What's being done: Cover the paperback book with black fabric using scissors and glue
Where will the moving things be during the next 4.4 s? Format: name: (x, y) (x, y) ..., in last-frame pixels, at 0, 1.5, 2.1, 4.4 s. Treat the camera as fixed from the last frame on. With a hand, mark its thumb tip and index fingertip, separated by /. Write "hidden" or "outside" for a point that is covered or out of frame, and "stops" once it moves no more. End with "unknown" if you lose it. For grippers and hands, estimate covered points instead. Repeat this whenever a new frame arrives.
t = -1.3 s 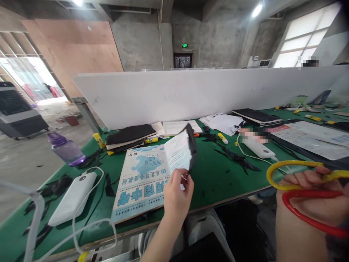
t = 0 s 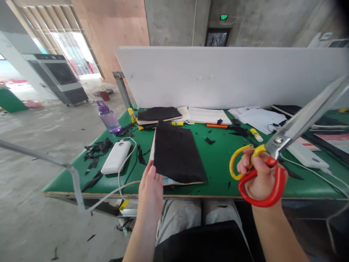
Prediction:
scissors with red and yellow handles: (274, 149) (238, 157) (238, 157) hidden
paperback book: (170, 160) (166, 159) (163, 161) (221, 163)
black fabric cover: (177, 154) (176, 152) (179, 147) (191, 212)
left hand: (152, 166)/(155, 158) (140, 183)/(143, 177) (139, 181)/(142, 173) (180, 165)/(179, 152)
right hand: (252, 156)/(246, 155) (166, 177)/(166, 157) (178, 163)/(168, 146) (284, 150)/(289, 147)

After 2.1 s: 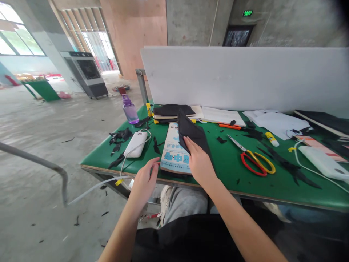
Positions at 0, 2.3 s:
paperback book: (178, 151) (234, 160)
black fabric cover: (195, 140) (201, 197)
left hand: (157, 164)/(159, 159) (193, 157)/(192, 146)
right hand: (192, 153)/(184, 138) (301, 152)/(307, 151)

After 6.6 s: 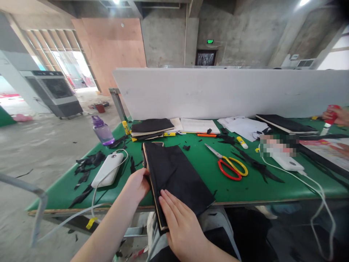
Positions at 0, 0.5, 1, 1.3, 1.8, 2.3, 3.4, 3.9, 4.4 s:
paperback book: (172, 182) (172, 183) (170, 177) (205, 156) (204, 178) (192, 178) (191, 178) (188, 182) (192, 183)
black fabric cover: (177, 178) (177, 180) (190, 174) (202, 164) (206, 180) (189, 184) (187, 182) (188, 182) (189, 179)
left hand: (152, 175)/(153, 164) (152, 176)/(154, 169) (157, 158)/(161, 155) (170, 168)/(171, 164) (175, 170)/(175, 162) (166, 163)/(170, 158) (192, 230)/(194, 200) (165, 225)/(167, 204) (185, 226)/(189, 204)
right hand: (172, 219)/(160, 200) (164, 221)/(153, 205) (185, 201)/(175, 181) (224, 158)/(224, 153) (238, 175)/(236, 169) (221, 208)/(215, 211) (204, 152)/(209, 154) (200, 150)/(204, 153) (201, 148)/(202, 148)

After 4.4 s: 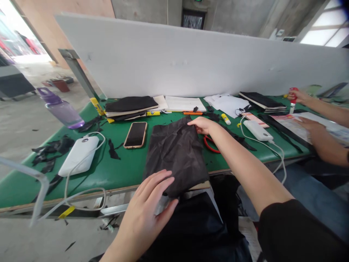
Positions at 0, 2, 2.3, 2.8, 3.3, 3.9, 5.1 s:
paperback book: (176, 159) (180, 139) (180, 139) (180, 139) (193, 132) (183, 138) (180, 139)
black fabric cover: (176, 156) (171, 162) (171, 162) (176, 165) (172, 163) (175, 169) (175, 169)
yellow and white glue stick: (226, 119) (223, 116) (228, 102) (212, 99) (198, 102) (178, 116) (168, 116)
right hand: (186, 125)/(187, 125) (222, 115)/(225, 114) (226, 107)/(227, 105) (212, 99)/(212, 100) (196, 103)/(199, 103) (177, 114)/(177, 116) (165, 123)/(166, 116)

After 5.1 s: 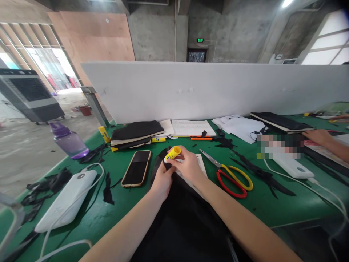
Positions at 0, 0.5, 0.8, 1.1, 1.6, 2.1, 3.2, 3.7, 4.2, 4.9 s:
yellow and white glue stick: (172, 154) (173, 157) (189, 143) (176, 153) (173, 154) (181, 149) (190, 148) (172, 154) (167, 156) (167, 157)
left hand: (178, 165)/(173, 155) (179, 166)/(175, 157) (179, 167)/(175, 157) (179, 168)/(173, 156) (180, 169)/(176, 158) (179, 170)/(175, 159) (181, 175)/(191, 168) (175, 158)/(177, 150) (168, 154)/(170, 147) (168, 155)/(168, 145)
right hand: (169, 160)/(170, 151) (174, 157)/(171, 151) (186, 145)/(194, 137) (175, 156)/(180, 146) (171, 158)/(172, 151) (178, 151)/(184, 144) (192, 141)/(194, 150) (182, 148)/(179, 154) (179, 152)/(179, 155) (179, 158)/(179, 156)

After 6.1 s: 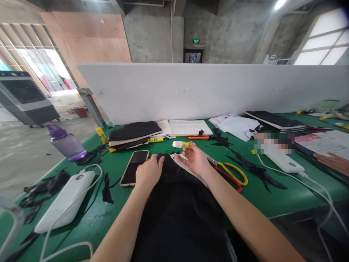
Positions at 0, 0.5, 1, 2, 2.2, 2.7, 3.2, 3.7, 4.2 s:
paperback book: (184, 182) (185, 182) (185, 182) (188, 186) (188, 185) (189, 186) (187, 183) (190, 187) (190, 186)
black fabric cover: (177, 207) (176, 208) (178, 210) (179, 217) (179, 215) stops
yellow and white glue stick: (182, 145) (181, 147) (178, 150) (179, 149) (178, 150) (176, 152) (181, 149) (173, 156) (171, 155)
left hand: (163, 157)/(160, 157) (165, 159)/(158, 149) (159, 158)/(161, 156) (177, 166)/(178, 164) (176, 166)/(176, 163) (172, 164)/(174, 160) (172, 166)/(170, 157) (175, 167)/(169, 156) (175, 167)/(171, 158)
right hand: (190, 141)/(189, 146) (188, 142)/(187, 147) (186, 143)/(185, 148) (186, 144)/(186, 149) (185, 145)/(185, 150) (183, 147)/(184, 151) (187, 145)/(188, 149) (172, 158)/(171, 154) (171, 160)/(170, 151)

